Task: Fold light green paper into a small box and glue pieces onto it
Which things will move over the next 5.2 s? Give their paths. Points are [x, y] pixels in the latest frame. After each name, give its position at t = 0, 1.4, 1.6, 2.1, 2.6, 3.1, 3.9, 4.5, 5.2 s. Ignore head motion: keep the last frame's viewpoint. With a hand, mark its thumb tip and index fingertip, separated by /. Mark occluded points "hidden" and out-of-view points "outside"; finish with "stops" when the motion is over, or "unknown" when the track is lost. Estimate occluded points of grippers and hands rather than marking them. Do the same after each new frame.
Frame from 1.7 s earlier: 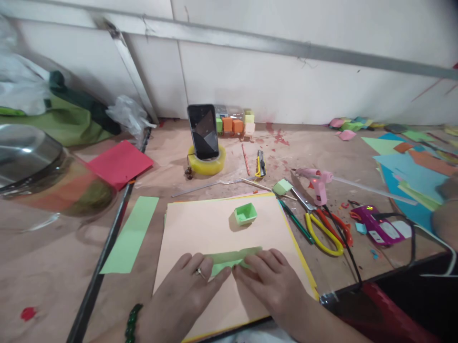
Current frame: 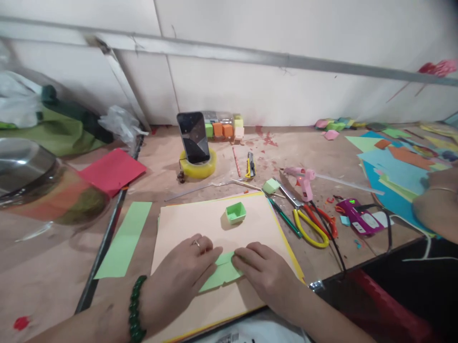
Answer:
light green paper strip: [222, 269] [225, 265] [227, 265] [226, 264] [228, 258] [228, 256] [230, 231] [233, 189] [193, 168]
left hand: [214, 261]/[219, 263] [199, 264]/[201, 281] [197, 271]/[217, 266] [194, 289]/[203, 288] [207, 267]/[206, 282] [204, 256]/[204, 270] [233, 243]/[232, 261] [232, 218]/[233, 229] [208, 193]/[203, 198]
right hand: [240, 269]/[233, 264] [248, 254]/[246, 263] [250, 259]/[238, 259] [273, 265]/[261, 270] [250, 255]/[245, 260] [255, 250]/[248, 251] [236, 228]/[239, 229] [231, 174]/[240, 182] [205, 206]/[202, 212]

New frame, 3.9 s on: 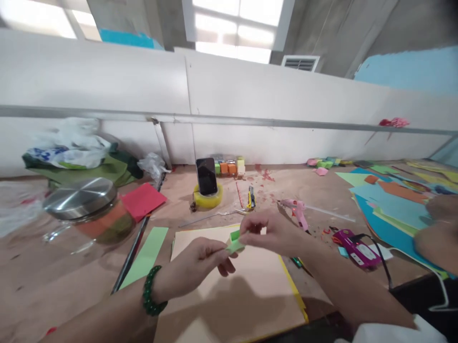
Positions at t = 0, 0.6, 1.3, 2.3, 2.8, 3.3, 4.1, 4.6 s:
light green paper strip: [235, 246] [236, 213] [208, 197] [213, 199] [204, 203] [206, 205] [219, 195] [232, 203]
left hand: [236, 251]/[236, 271] [235, 231]/[237, 244] [219, 215]/[215, 220] [221, 219]/[222, 222] [220, 217]/[221, 223] [220, 220]/[219, 227] [220, 212]/[215, 227] [225, 219]/[222, 234]
right hand: [238, 240]/[241, 242] [235, 201]/[242, 208] [217, 224]/[214, 230] [216, 221]/[224, 222] [216, 224]/[224, 226] [216, 226]/[223, 230] [218, 219]/[226, 227] [221, 218]/[222, 221]

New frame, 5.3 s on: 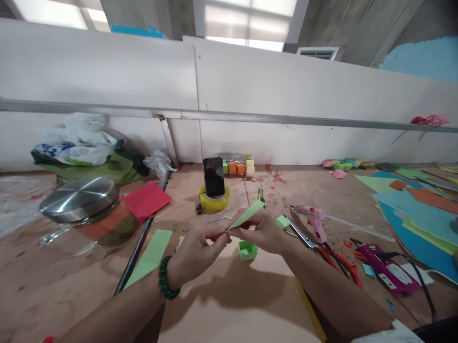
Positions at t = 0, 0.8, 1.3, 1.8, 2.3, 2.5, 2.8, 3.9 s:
light green paper strip: [245, 215] [242, 264] [250, 220] [228, 264] [224, 236] [227, 238] [229, 234] [235, 223]
left hand: [229, 234]/[232, 248] [226, 231]/[234, 239] [230, 235]/[233, 248] [227, 227]/[231, 244] [227, 226]/[231, 241] [229, 229]/[232, 242] [229, 235]/[231, 246] [226, 234]/[231, 246]
right hand: [228, 231]/[228, 238] [233, 242]/[225, 240] [234, 227]/[231, 238] [232, 246]/[223, 243] [234, 231]/[230, 228] [230, 227]/[234, 235] [232, 230]/[235, 237] [224, 234]/[227, 232]

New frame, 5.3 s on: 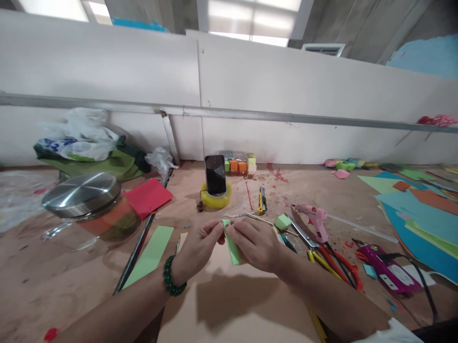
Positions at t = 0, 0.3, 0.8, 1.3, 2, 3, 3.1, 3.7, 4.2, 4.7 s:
light green paper strip: [232, 245] [219, 235] [229, 227] [230, 228] [230, 227] [238, 217] [240, 221] [228, 239] [222, 229] [227, 234]
left hand: [228, 223]/[228, 239] [228, 219]/[229, 231] [219, 231]/[227, 238] [218, 233]/[227, 240] [227, 229]/[230, 241] [220, 225]/[228, 232] [222, 227]/[229, 233] [225, 225]/[227, 244] [222, 222]/[225, 236] [227, 228]/[229, 243]
right hand: [233, 237]/[224, 233] [237, 234]/[222, 230] [233, 223]/[231, 230] [235, 227]/[235, 233] [234, 223]/[236, 230] [229, 226]/[231, 223] [232, 224]/[235, 227] [237, 247]/[225, 244] [235, 234]/[224, 234] [232, 222]/[235, 228]

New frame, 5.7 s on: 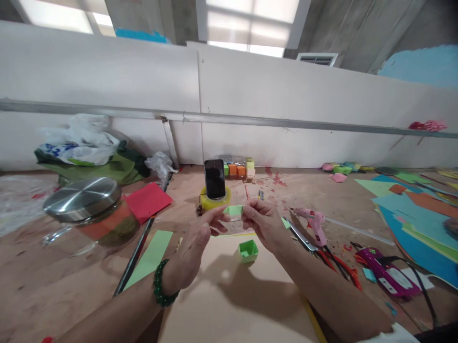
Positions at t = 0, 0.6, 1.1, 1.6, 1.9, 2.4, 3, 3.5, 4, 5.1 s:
light green paper strip: [235, 212] [235, 231] [235, 235] [228, 238] [226, 232] [223, 228] [228, 237] [226, 235] [222, 222] [226, 232]
left hand: [213, 224]/[228, 211] [224, 237]/[228, 245] [225, 239]/[228, 250] [224, 232]/[219, 255] [222, 231]/[219, 253] [221, 231]/[220, 251] [224, 242]/[229, 253] [224, 237]/[226, 251] [228, 224]/[233, 234] [227, 230]/[225, 251]
right hand: [241, 209]/[243, 216] [228, 234]/[230, 238] [235, 235]/[230, 241] [235, 243]/[225, 242] [236, 248]/[226, 244] [228, 246]/[222, 242] [227, 234]/[231, 242] [230, 232]/[225, 236] [229, 221]/[229, 226] [235, 238]/[228, 243]

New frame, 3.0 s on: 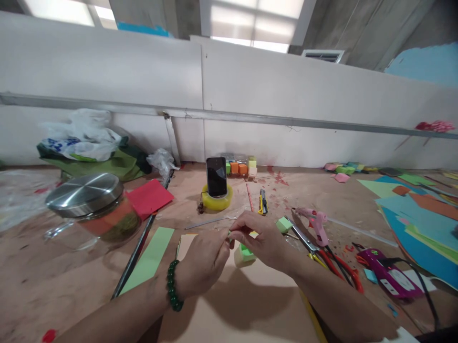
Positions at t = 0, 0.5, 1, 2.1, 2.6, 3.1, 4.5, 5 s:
light green paper strip: [230, 235] [228, 233] [224, 220] [228, 230] [226, 221] [230, 224] hidden [269, 260]
left hand: [226, 240]/[231, 252] [226, 235]/[228, 249] [231, 222]/[235, 232] [230, 228]/[227, 249] [229, 226]/[228, 239] [231, 229]/[230, 244] [159, 259]/[151, 254] [158, 258]/[154, 239]
right hand: [230, 233]/[233, 240] [232, 231]/[228, 234] [232, 220]/[231, 225] [238, 237]/[230, 241] [233, 233]/[223, 226] [233, 224]/[232, 224] [235, 276]/[252, 287] [281, 261]/[277, 263]

